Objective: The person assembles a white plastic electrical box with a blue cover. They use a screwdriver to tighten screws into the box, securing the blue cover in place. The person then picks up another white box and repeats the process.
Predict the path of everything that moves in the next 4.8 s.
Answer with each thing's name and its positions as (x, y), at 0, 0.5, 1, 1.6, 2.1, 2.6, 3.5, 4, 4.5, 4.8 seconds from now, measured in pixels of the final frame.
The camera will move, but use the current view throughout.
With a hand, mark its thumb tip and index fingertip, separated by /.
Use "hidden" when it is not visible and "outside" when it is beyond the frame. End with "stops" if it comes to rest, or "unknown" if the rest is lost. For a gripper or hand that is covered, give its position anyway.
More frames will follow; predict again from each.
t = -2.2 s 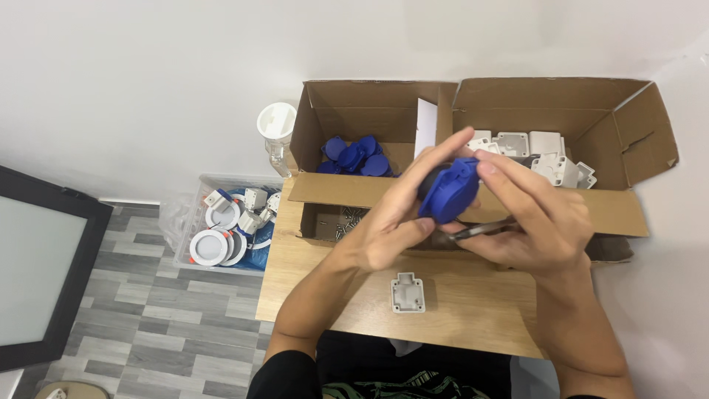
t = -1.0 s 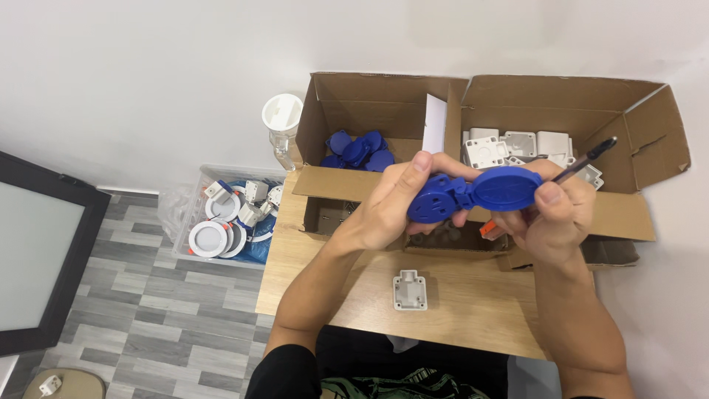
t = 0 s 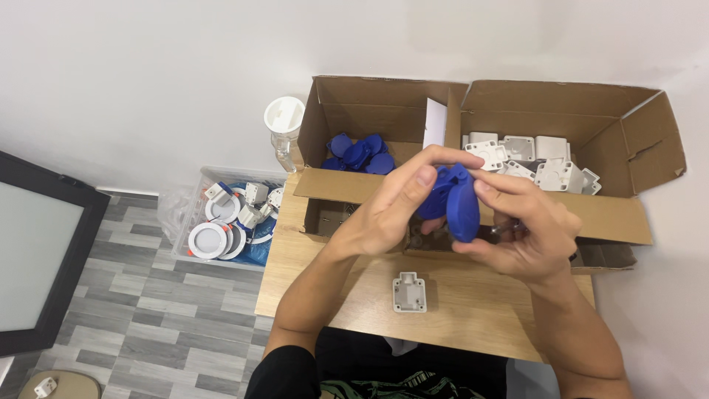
blue socket cover with hinged lid: (452, 199) (454, 198) (450, 201) (460, 180) (464, 184) (463, 184) (459, 184) (381, 130) (366, 148) (366, 148)
metal screwdriver shaft: (501, 229) (482, 231) (539, 195) (529, 205) (531, 206) (538, 216) (539, 214) (387, 283) (380, 284) (383, 296)
orange screwdriver handle: hidden hidden hidden hidden hidden hidden hidden (512, 250) (488, 274) (501, 261)
left hand: (435, 177)/(482, 175) (446, 196)/(483, 167) (468, 242)/(470, 165) (453, 210)/(459, 158) (457, 217)/(462, 175) (453, 210)/(462, 160) (449, 208)/(471, 166) (388, 153)/(388, 112) (393, 136)/(396, 110) (396, 150)/(401, 128)
right hand: (459, 249)/(483, 197) (434, 231)/(488, 196) (509, 211)/(496, 176) (490, 198)/(502, 177) (498, 205)/(505, 163) (493, 204)/(507, 189) (491, 196)/(504, 186) (415, 294)/(399, 277) (420, 329)/(400, 278) (424, 326)/(395, 288)

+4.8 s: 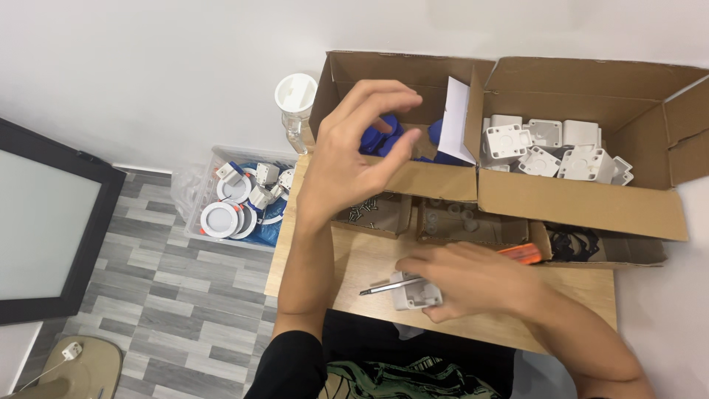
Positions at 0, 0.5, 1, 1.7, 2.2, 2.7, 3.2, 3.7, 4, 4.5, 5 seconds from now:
white plastic electrical box: (417, 292) (525, 199) (573, 212) (572, 207) (559, 204) (564, 212) (565, 218) (528, 200) (527, 206) (484, 205) (494, 209)
metal screwdriver shaft: (393, 285) (549, 225) (604, 232) (605, 234) (606, 248) (609, 264) (619, 272) (561, 247) (543, 225) (578, 226) (587, 233)
orange screwdriver handle: (520, 255) (589, 231) hidden hidden hidden hidden hidden hidden hidden hidden hidden
left hand: (415, 135)/(422, 111) (498, 247)/(510, 159) (502, 245)/(524, 159) (501, 257)/(512, 162) (494, 259)/(492, 173) (492, 260)/(486, 178) (491, 265)/(518, 152) (486, 255)/(480, 136) (494, 255)/(492, 155) (480, 238)/(476, 159) (487, 230)/(472, 177)
right hand: (434, 316)/(406, 277) (495, 239)/(536, 178) (507, 254)/(566, 177) (504, 246)/(561, 179) (508, 245)/(554, 193) (512, 251)/(555, 202) (512, 259)/(555, 206) (503, 221)/(533, 198) (511, 209)/(523, 187) (511, 219)/(538, 173) (512, 232)/(541, 191)

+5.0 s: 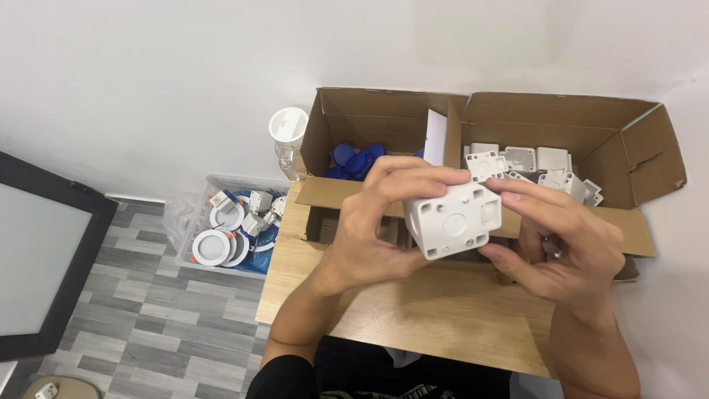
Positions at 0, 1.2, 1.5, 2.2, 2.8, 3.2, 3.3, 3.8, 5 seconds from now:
white plastic electrical box: (452, 219) (478, 222) (476, 221) stops
metal screwdriver shaft: (553, 247) (525, 201) (523, 203) (520, 208) stops
left hand: (462, 245)/(444, 197) (469, 228)/(499, 221) (462, 224)/(498, 220) (473, 230)/(499, 224) (469, 229)/(498, 223) (470, 230)/(497, 223) (469, 229)/(497, 223) (471, 230)/(497, 224) (463, 230)/(495, 224)
right hand: (488, 248)/(510, 209) (495, 239)/(466, 182) stops

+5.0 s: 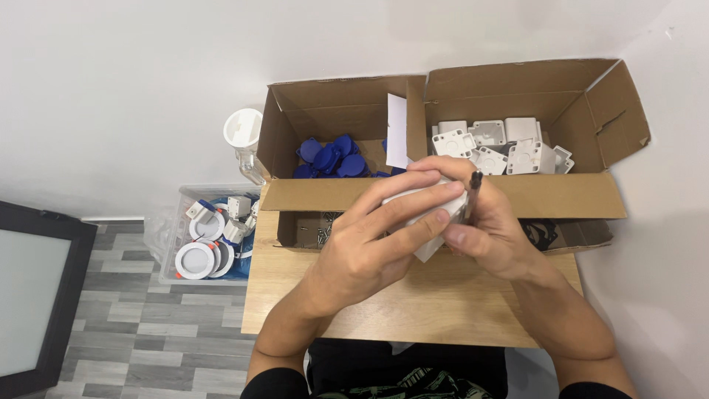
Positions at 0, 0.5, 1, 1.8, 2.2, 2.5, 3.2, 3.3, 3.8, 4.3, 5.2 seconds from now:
white plastic electrical box: (430, 217) (427, 220) (423, 231) (422, 235) (421, 233) (420, 232) (399, 235) (390, 233) (367, 231) (361, 232) (357, 260)
metal screwdriver shaft: (473, 193) (466, 194) (497, 213) (515, 207) (513, 205) (505, 221) (482, 232) (457, 240) (420, 257) (426, 239) (454, 229)
left hand: (421, 225)/(449, 217) (418, 218)/(447, 213) (436, 256)/(422, 216) (439, 258)/(427, 220) (438, 258)/(425, 217) (438, 255)/(428, 214) (428, 259)/(423, 217) (423, 259)/(418, 214) (417, 258)/(404, 207) (410, 249)/(397, 209) (399, 294)/(386, 234)
right hand: (448, 232)/(419, 173) (450, 228)/(415, 173) (461, 257)/(426, 176) (441, 257)/(415, 176) (439, 259)/(415, 175) (436, 257)/(417, 174) (429, 256)/(413, 178) (428, 254)/(408, 174) (417, 268)/(399, 165) (415, 257)/(394, 170) (441, 250)/(399, 209)

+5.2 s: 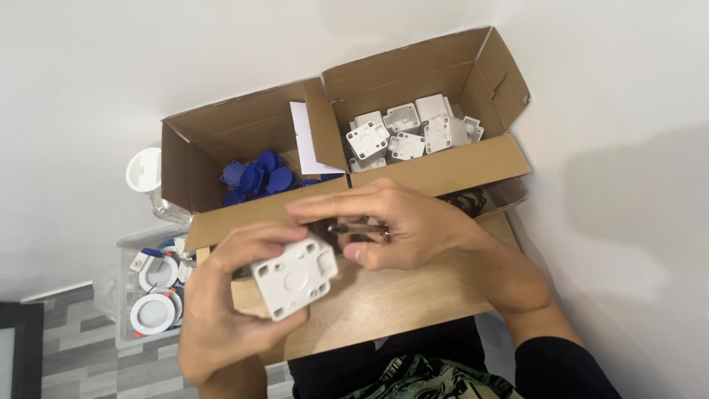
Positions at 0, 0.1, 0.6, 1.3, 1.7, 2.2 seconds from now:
white plastic electrical box: (294, 277) (294, 305) (335, 309) (341, 300) stops
metal screwdriver shaft: (357, 229) (348, 241) (386, 307) (434, 395) (528, 340) (393, 302)
orange screwdriver handle: hidden hidden hidden outside (339, 396) (298, 320)
left hand: (317, 308)/(283, 254) (315, 337)/(289, 283) (349, 334)/(322, 300) outside/(366, 376) outside/(349, 398) (333, 325)/(300, 293)
right hand: (348, 253)/(297, 223) (334, 271)/(309, 271) (328, 346)/(327, 360) outside (558, 338)/(499, 344) (370, 318)/(369, 312)

